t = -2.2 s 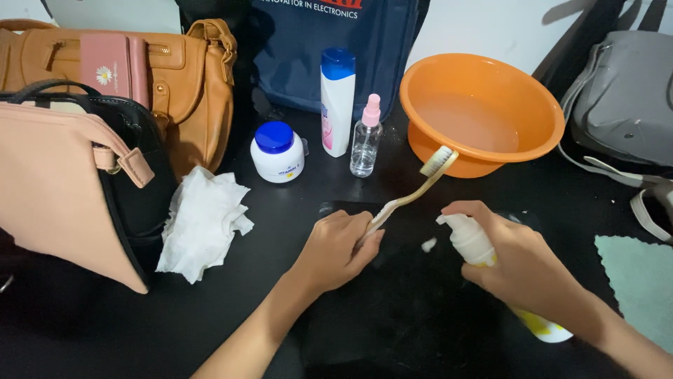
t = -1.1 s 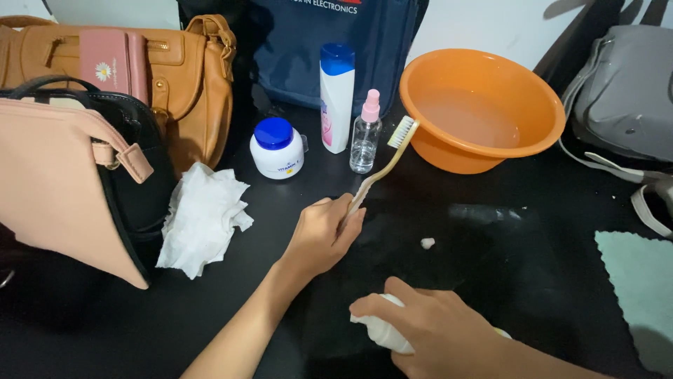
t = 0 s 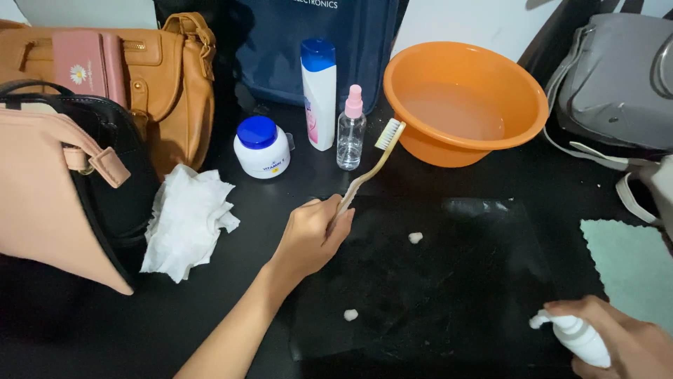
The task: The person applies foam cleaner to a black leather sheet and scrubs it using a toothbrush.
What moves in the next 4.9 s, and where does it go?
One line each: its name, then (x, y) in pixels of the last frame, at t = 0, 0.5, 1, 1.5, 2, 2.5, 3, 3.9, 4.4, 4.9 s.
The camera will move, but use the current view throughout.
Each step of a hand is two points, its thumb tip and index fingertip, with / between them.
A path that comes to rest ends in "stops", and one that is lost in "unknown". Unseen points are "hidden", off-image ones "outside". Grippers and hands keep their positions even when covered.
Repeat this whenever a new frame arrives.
wooden toothbrush with white grip: (364, 178) (366, 179) (364, 182) (384, 196) (531, 256) (588, 298) (544, 298) (543, 273) (535, 237) (535, 240)
white and yellow foam cleaner bottle: (599, 353) (600, 351) (605, 165) (565, 129) stops
black leather sheet: (426, 276) (426, 276) (426, 276) (426, 276) (426, 276) (393, 248) stops
left hand: (350, 212)/(332, 230) (353, 212)/(339, 228) (353, 215)/(342, 226) (364, 228)/(347, 244) (424, 300)/(418, 270) (314, 211)/(315, 180) (304, 197)/(319, 182) stops
right hand: (577, 351)/(544, 313) (569, 377)/(539, 304) (580, 161)/outside (577, 135)/(667, 94) (476, 270)/(455, 246) (597, 337)/(601, 315) (585, 331)/(574, 308) (581, 295)/(567, 285) (569, 252)/(556, 244) (566, 253)/(553, 244)

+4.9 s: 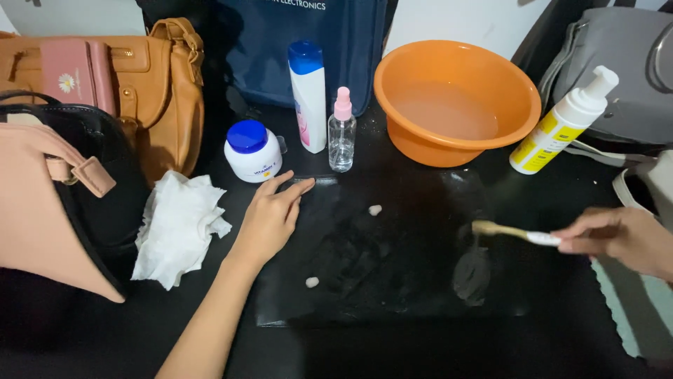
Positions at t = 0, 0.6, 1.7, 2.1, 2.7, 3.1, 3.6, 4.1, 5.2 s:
wooden toothbrush with white grip: (532, 237) (528, 249) (509, 239) (529, 219) (508, 205) (508, 219) (500, 220) (532, 218) (525, 220)
right hand: (563, 250)/(550, 240) (564, 265)/(549, 258) (539, 250)/(526, 246) (560, 230)/(549, 225) (535, 222)/(527, 216) (538, 228)/(527, 225) (529, 229)/(521, 229) (565, 233)/(556, 230) (556, 236)/(544, 227)

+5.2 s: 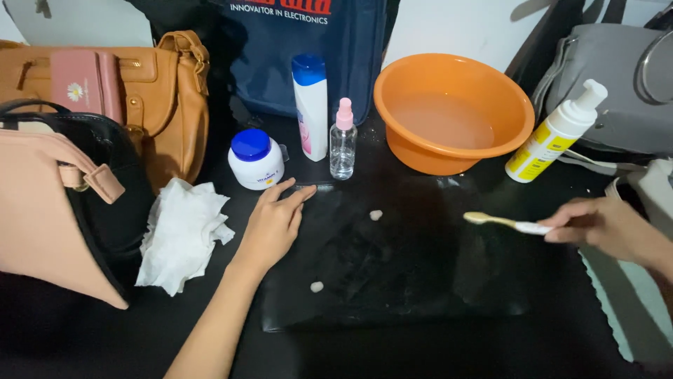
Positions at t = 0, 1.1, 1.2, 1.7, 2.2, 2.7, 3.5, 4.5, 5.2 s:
wooden toothbrush with white grip: (522, 226) (464, 240) (472, 227) (428, 258) (448, 245) (488, 246) (425, 290) (427, 307) (419, 341)
black leather sheet: (388, 251) (435, 271) (433, 270) (440, 274) stops
left hand: (297, 208)/(314, 188) (320, 212)/(340, 199) (318, 214)/(330, 199) (322, 219)/(321, 218) stops
right hand: (552, 242)/(540, 234) (499, 259)/(482, 244) (506, 247)/(490, 231) (455, 284)/(444, 264) (485, 273)/(471, 261) (512, 275)/(509, 256) (458, 311)/(450, 300) (460, 314)/(446, 315) (456, 341)/(441, 339)

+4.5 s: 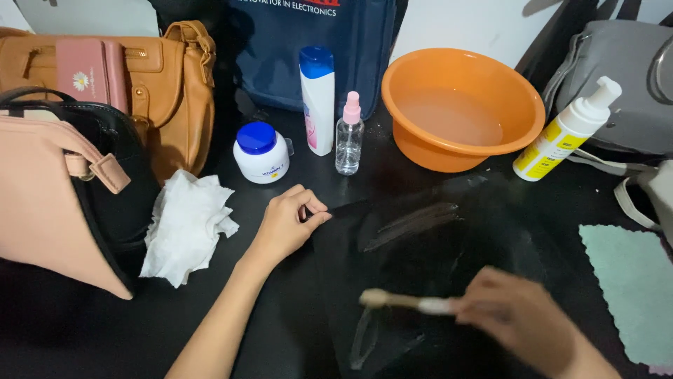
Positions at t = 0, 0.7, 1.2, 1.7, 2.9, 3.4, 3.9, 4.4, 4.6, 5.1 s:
wooden toothbrush with white grip: (431, 305) (422, 340) (414, 283) (418, 281) (440, 282) (416, 310) (400, 256) (408, 329) (438, 277) (412, 310)
right hand: (464, 314)/(450, 314) (460, 340)/(444, 338) (443, 287)/(437, 287) (446, 280)/(442, 284) (472, 280)/(469, 286) (442, 308)/(430, 305) (428, 254)/(418, 252) (437, 320)/(424, 321) (470, 275)/(454, 271) (439, 301)/(423, 298)

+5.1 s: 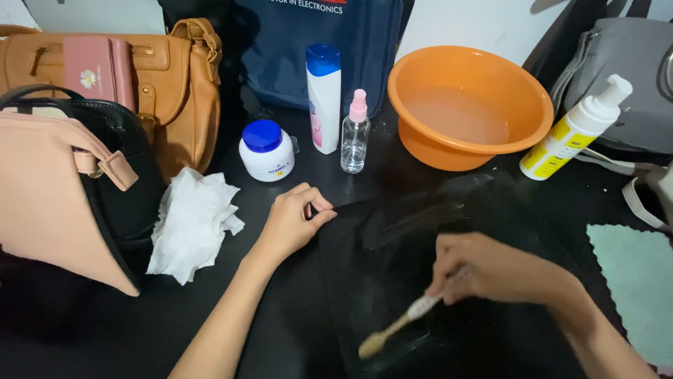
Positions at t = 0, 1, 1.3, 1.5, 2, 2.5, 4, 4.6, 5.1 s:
wooden toothbrush with white grip: (416, 311) (397, 271) (404, 287) (439, 264) (403, 283) (432, 309) (405, 264) (502, 236) (461, 235)
right hand: (444, 301)/(427, 299) (427, 269)/(417, 268) (436, 286)/(423, 285) (473, 270)/(457, 264) (434, 286)/(421, 283) (463, 297)/(456, 304) (433, 274)/(417, 257) (528, 258)/(525, 239) (498, 260)/(497, 257)

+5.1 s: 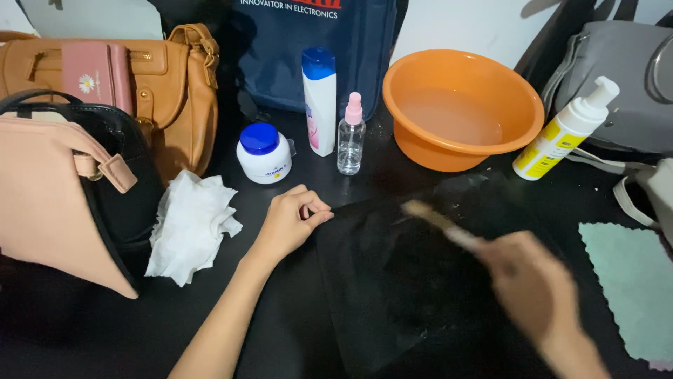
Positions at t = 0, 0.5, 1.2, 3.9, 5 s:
wooden toothbrush with white grip: (456, 234) (385, 266) (379, 284) (549, 323) (423, 298)
right hand: (493, 258)/(491, 255) (411, 294)/(403, 277) (404, 311)/(395, 291) (599, 348)/(588, 339) (455, 302)/(451, 305)

